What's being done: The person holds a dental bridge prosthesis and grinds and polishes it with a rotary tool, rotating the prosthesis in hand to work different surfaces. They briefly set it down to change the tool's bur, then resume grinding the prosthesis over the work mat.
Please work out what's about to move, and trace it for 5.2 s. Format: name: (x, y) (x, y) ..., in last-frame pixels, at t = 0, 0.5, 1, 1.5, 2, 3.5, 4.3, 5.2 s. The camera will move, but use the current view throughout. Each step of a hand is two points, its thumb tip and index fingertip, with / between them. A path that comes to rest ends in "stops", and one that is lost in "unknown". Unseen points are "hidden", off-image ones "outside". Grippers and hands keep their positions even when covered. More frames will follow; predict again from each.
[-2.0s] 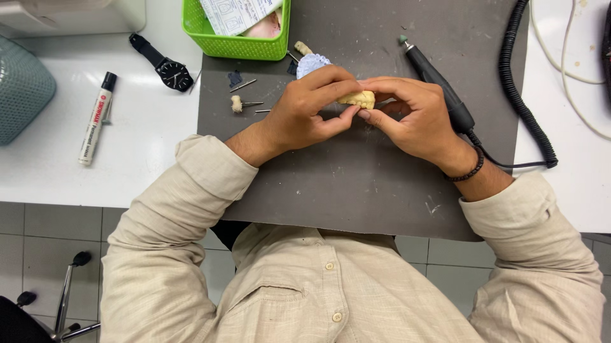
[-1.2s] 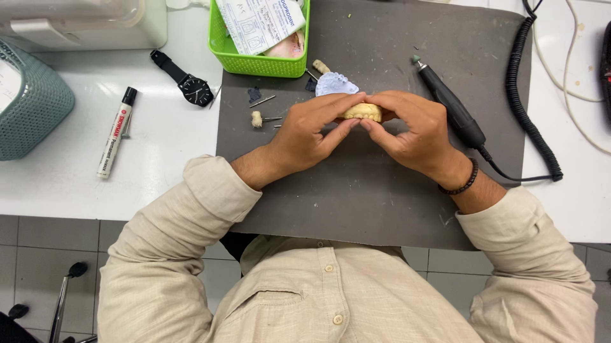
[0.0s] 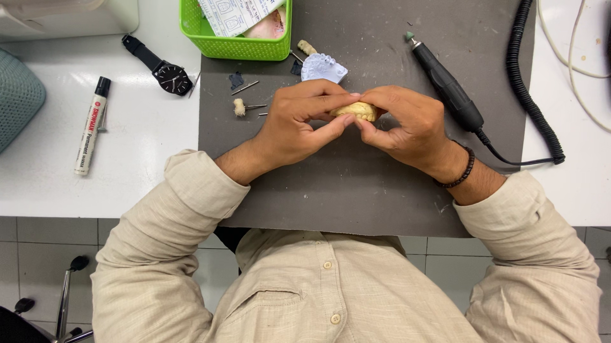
yellow dental arch model: (357, 111) (358, 119) (360, 127) (357, 140) (270, 129) (246, 137) stops
black rotary handpiece: (449, 88) (449, 88) (449, 88) (449, 88) hidden (366, 153) (367, 148) (364, 109)
green-tipped grinding bur: (410, 36) (410, 36) (410, 36) (410, 36) (410, 36) (318, 141) (333, 100) hidden
left hand: (348, 121)/(359, 95) (331, 100)/(337, 89) (356, 138)/(355, 115) (355, 145)/(366, 118) (263, 131)/(262, 114) (420, 157)/(408, 165) (398, 140)/(404, 156) unknown
right hand: (355, 116)/(361, 96) (362, 125)/(367, 107) (362, 132)/(368, 115) (363, 131)/(354, 124) (371, 142)/(363, 134) (369, 158)/(369, 149) (389, 157)/(387, 176) (381, 120)/(390, 152)

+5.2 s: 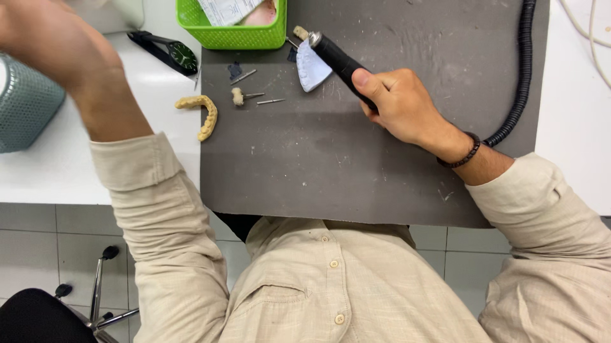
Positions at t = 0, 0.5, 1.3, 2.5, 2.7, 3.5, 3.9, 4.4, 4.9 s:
black rotary handpiece: (348, 72) (368, 66) (361, 61) (361, 58) (358, 62) (353, 66) (352, 62) (354, 59) (348, 55)
thin metal bur: (270, 101) (270, 101) (270, 101) (292, 46) (298, 31) (297, 29) (299, 22) (303, 16) (283, 46)
right hand: (359, 76)/(379, 118) (375, 67)/(385, 113) (370, 66)/(383, 110) (369, 62)/(384, 105) (366, 64)/(382, 104) (360, 69)/(379, 104) (361, 69)/(379, 105) (363, 66)/(380, 103) (352, 68)/(377, 97)

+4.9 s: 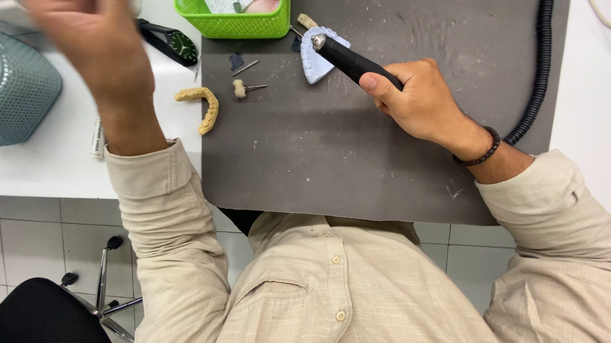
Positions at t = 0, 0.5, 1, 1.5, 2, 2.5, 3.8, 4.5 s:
black rotary handpiece: (358, 68) (362, 65) (364, 62) (366, 63) (400, 36) (415, 46) (407, 47) (368, 70)
thin metal bur: (291, 55) (275, 69) stops
thin metal bur: (245, 68) (245, 68) (263, 46) (284, 20) (327, 37) (348, 68) (334, 47) outside
left hand: outside (242, 54)/(245, 42) (266, 69)/(266, 64) (271, 19)/(272, 16) (311, 43)/(290, 47) (341, 73)/(347, 37) (323, 47)/(341, 27) (286, 9)/outside
right hand: (362, 82)/(386, 109) (367, 80)/(391, 108) (369, 77)/(390, 105) (370, 78)/(391, 105) (421, 40)/(395, 91) (445, 52)/(398, 101) (438, 46)/(398, 103) (383, 69)/(375, 109)

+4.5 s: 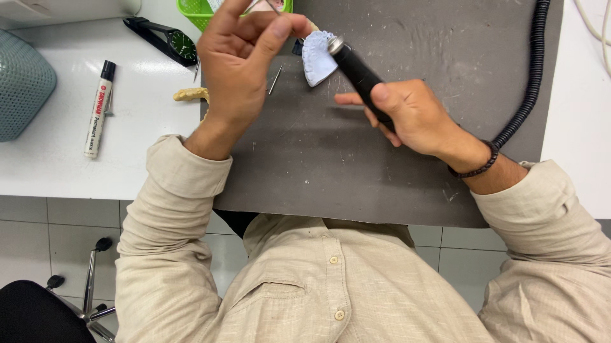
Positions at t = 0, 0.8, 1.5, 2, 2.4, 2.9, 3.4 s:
black rotary handpiece: (365, 83) (351, 89) (360, 77) (365, 70) (365, 73) (376, 59) (366, 68)
thin metal bur: (274, 8) (292, 32) (305, 32) (306, 38) (305, 47) (310, 34) hidden
left hand: (286, 26)/outside (301, 51)/(292, 17) (281, 25)/(288, 18) (284, 28)/(287, 26) (284, 39)/(290, 37) (291, 28)/(292, 24) (311, 50)/(313, 39)
right hand: (379, 84)/(371, 120) (363, 92)/(373, 130) (361, 89)/(360, 96) (367, 87)/(370, 94) (364, 88)/(386, 98) (372, 77)/(393, 69) (362, 93)/(388, 96)

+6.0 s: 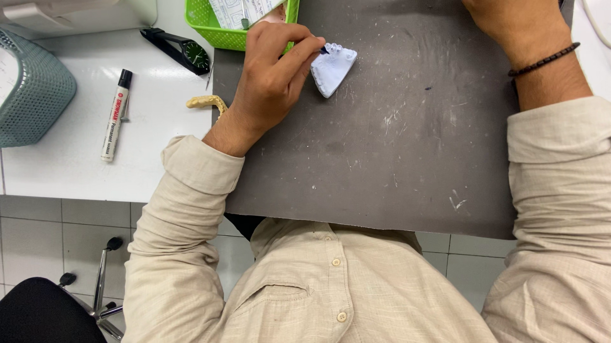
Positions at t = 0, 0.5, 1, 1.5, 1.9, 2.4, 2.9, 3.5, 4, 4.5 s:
black rotary handpiece: hidden (393, 105) (488, 52) (466, 82) (460, 100) (461, 104) (456, 108) (437, 113) (512, 77) (454, 79)
thin metal bur: hidden (384, 162) (538, 92) (513, 164) (498, 196) (492, 208) (470, 217) (421, 217) (464, 181) (514, 141)
ivory dental bridge: hidden hidden (360, 88) (368, 114) (381, 119) (377, 123) (376, 124) (364, 128) (361, 124) (357, 116)
small dark blue paper scrap: (324, 50) (341, 73) (360, 99) (360, 134) hidden hidden hidden hidden hidden hidden
left hand: (315, 52)/(324, 38) (370, 148)/(368, 146) (348, 95)/(348, 83) (356, 121)/(359, 107) (364, 135)/(369, 120) (361, 128)/(362, 116) (365, 141)/(362, 128) (368, 145)/(379, 108) (369, 136)/(366, 102) (367, 128)/(359, 92)

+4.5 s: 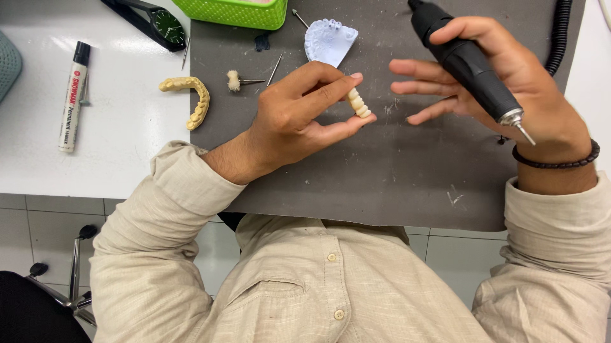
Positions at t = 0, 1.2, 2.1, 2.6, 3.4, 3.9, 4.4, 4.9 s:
black rotary handpiece: (466, 65) (482, 121) (460, 131) (462, 127) (536, 157) (520, 177) (510, 179) (510, 179)
thin metal bur: (526, 134) (401, 37) (382, 51) (387, 45) (411, 130) (390, 134) (382, 134) (381, 132)
ivory dental bridge: (358, 103) (364, 117) (369, 127) (371, 121) stops
left hand: (366, 116)/(361, 76) (370, 127)/(359, 90) (374, 140)/(363, 106) (378, 133)/(364, 100) (378, 131)/(372, 99) stops
right hand: (451, 95)/(437, 45) (411, 122)/(436, 84) (390, 135)/(416, 103) (397, 122)/(419, 96) (432, 145)/(440, 122) (402, 149)/(415, 129) (394, 151)/(404, 132) (395, 150)/(403, 130)

